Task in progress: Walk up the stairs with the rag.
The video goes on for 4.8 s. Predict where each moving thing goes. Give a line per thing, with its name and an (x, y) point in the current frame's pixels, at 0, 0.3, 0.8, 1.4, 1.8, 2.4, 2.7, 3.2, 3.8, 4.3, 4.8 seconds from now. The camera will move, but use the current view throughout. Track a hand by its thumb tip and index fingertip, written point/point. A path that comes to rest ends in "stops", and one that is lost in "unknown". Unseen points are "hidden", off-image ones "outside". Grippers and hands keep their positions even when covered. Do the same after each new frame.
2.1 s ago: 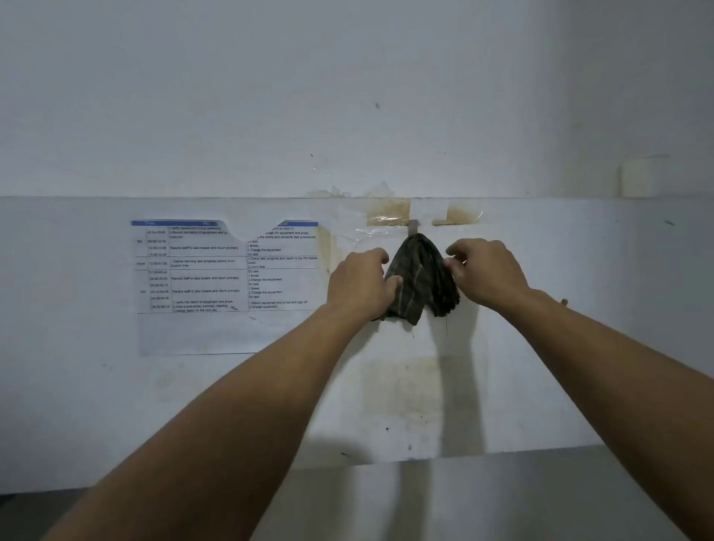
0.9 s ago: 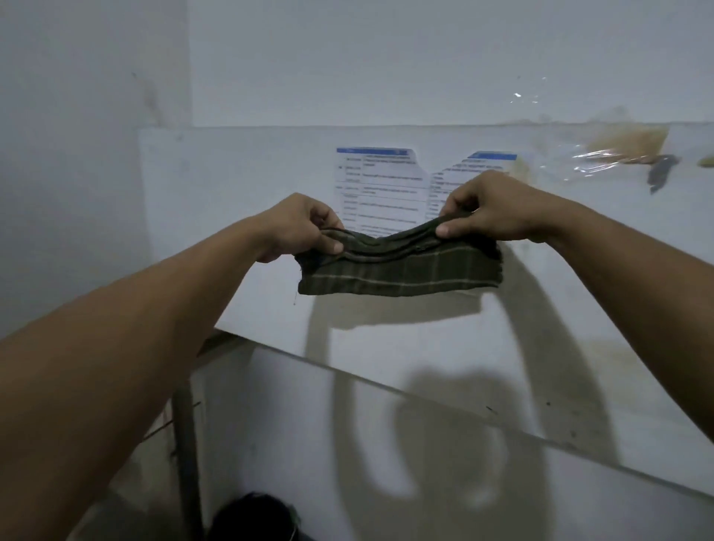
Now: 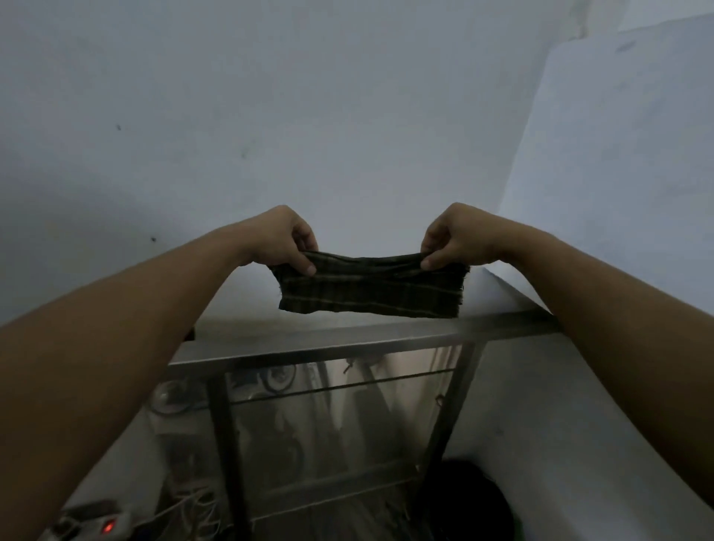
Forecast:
dark green plaid rag: (370, 287) (295, 277) (136, 306) outside hidden hidden hidden hidden hidden hidden hidden
left hand: (312, 270)/(315, 260) (236, 270)/(238, 262) (36, 328)/(40, 314) outside unknown
right hand: (422, 267)/(423, 263) (336, 255)/(336, 250) (181, 269)/(173, 266) outside unknown

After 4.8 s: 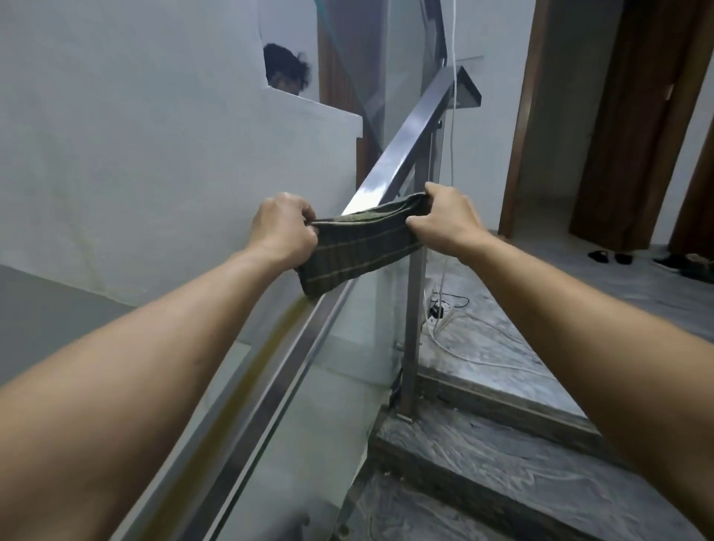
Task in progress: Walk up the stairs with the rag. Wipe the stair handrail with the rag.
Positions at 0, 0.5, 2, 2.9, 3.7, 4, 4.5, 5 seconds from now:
dark green plaid rag: (359, 242) (361, 217) (337, 253) (189, 487) outside outside hidden hidden
left hand: (312, 224)/(316, 221) (340, 230)/(341, 210) (333, 290)/(320, 249) outside/(118, 504) outside outside unknown
right hand: (413, 221)/(412, 210) (364, 201)/(378, 154) (355, 243)/(350, 211) (235, 456)/(196, 404) outside outside unknown

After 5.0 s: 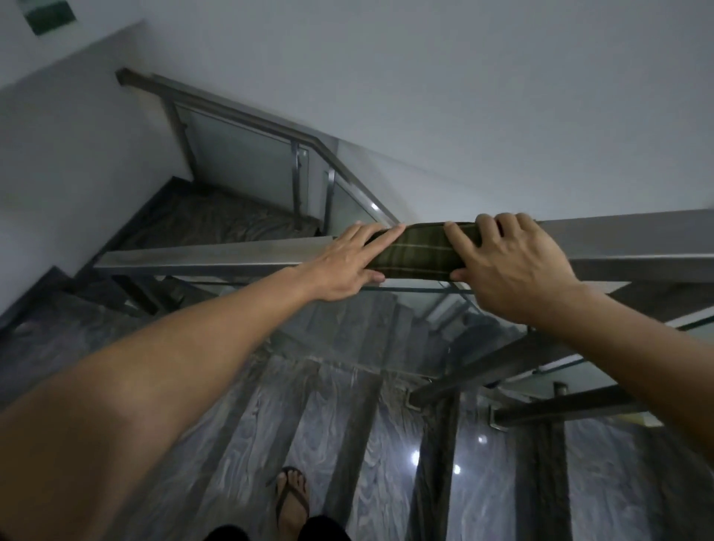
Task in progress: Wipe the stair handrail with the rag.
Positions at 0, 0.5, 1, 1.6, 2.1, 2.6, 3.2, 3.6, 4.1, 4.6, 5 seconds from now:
dark green plaid rag: (422, 251) (314, 255) (239, 258) (171, 260) (134, 261) (124, 261) (118, 256) (111, 259) (108, 262) (111, 265) (113, 268)
left hand: (383, 273)/(398, 219) (290, 274)/(299, 229) (227, 274)/(233, 236) (162, 273)/(167, 242) (126, 273)/(131, 245) (108, 274)/(122, 246) (92, 266)/(113, 248) (101, 266)/(114, 248) (118, 269)/(123, 255) (112, 264)/(118, 258) (120, 271)/(124, 264)
right hand: (457, 272)/(462, 223) (322, 269)/(336, 229) (242, 269)/(256, 234) (170, 268)/(187, 241) (131, 269)/(145, 244) (126, 270)/(143, 249) (120, 267)/(142, 251) (105, 268)/(122, 256) (88, 261)/(102, 261) (102, 271)/(98, 271) (104, 272)/(97, 269)

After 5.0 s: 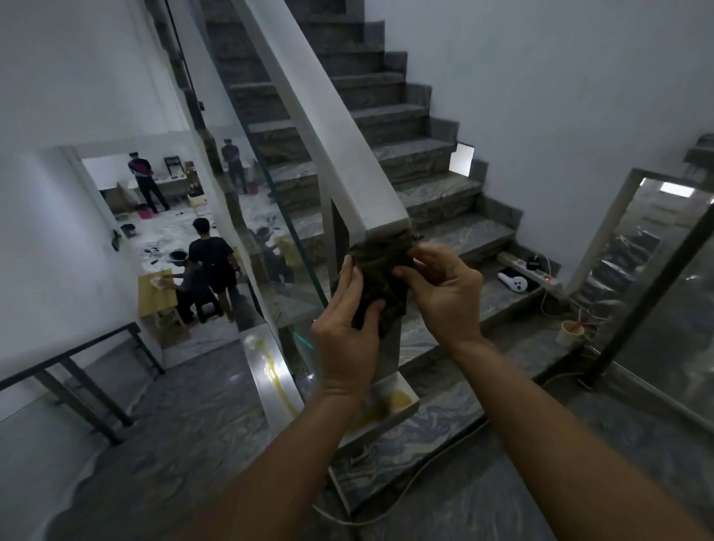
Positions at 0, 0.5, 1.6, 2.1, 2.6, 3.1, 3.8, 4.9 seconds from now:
dark green plaid rag: (383, 277) (383, 361) (349, 420) (354, 418) (346, 422) (317, 411) (293, 408) (270, 362)
left hand: (376, 302)/(355, 265) (368, 381)/(364, 346) (356, 445)/(336, 402) (348, 431)/(319, 396) (329, 436)/(310, 398) (297, 408)/(294, 370) (285, 399)/(285, 364) (260, 354)/(273, 325)
right hand: (400, 268)/(407, 247) (398, 350)/(403, 340) (394, 416)/(392, 390) (388, 393)/(396, 375) (381, 422)/(393, 392) (354, 439)/(365, 412) (319, 457)/(305, 431) (254, 413)/(265, 376)

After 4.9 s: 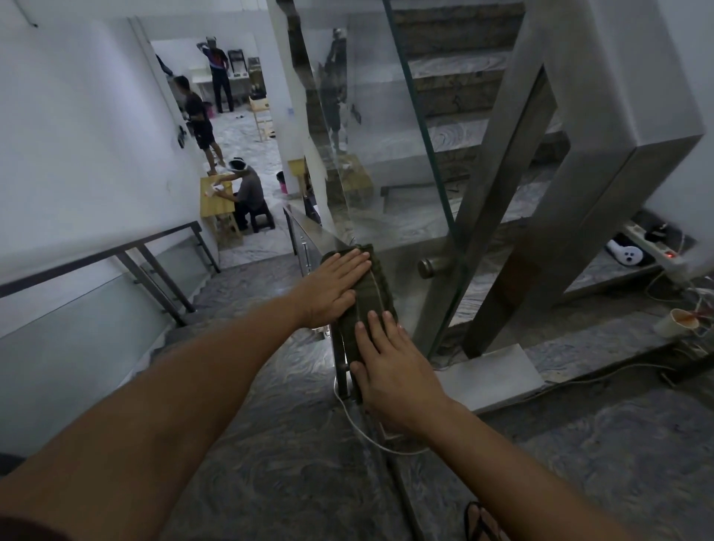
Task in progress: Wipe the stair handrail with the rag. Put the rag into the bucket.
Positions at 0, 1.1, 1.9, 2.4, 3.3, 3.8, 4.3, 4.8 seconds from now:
dark green plaid rag: (366, 301) (405, 369) (558, 390) outside outside outside outside outside
left hand: (355, 289)/(367, 258) (401, 389)/(378, 332) (530, 402)/(556, 362) outside outside outside outside outside
right hand: (353, 359)/(360, 316) (455, 427)/(441, 391) (642, 433)/(618, 403) outside outside outside outside outside

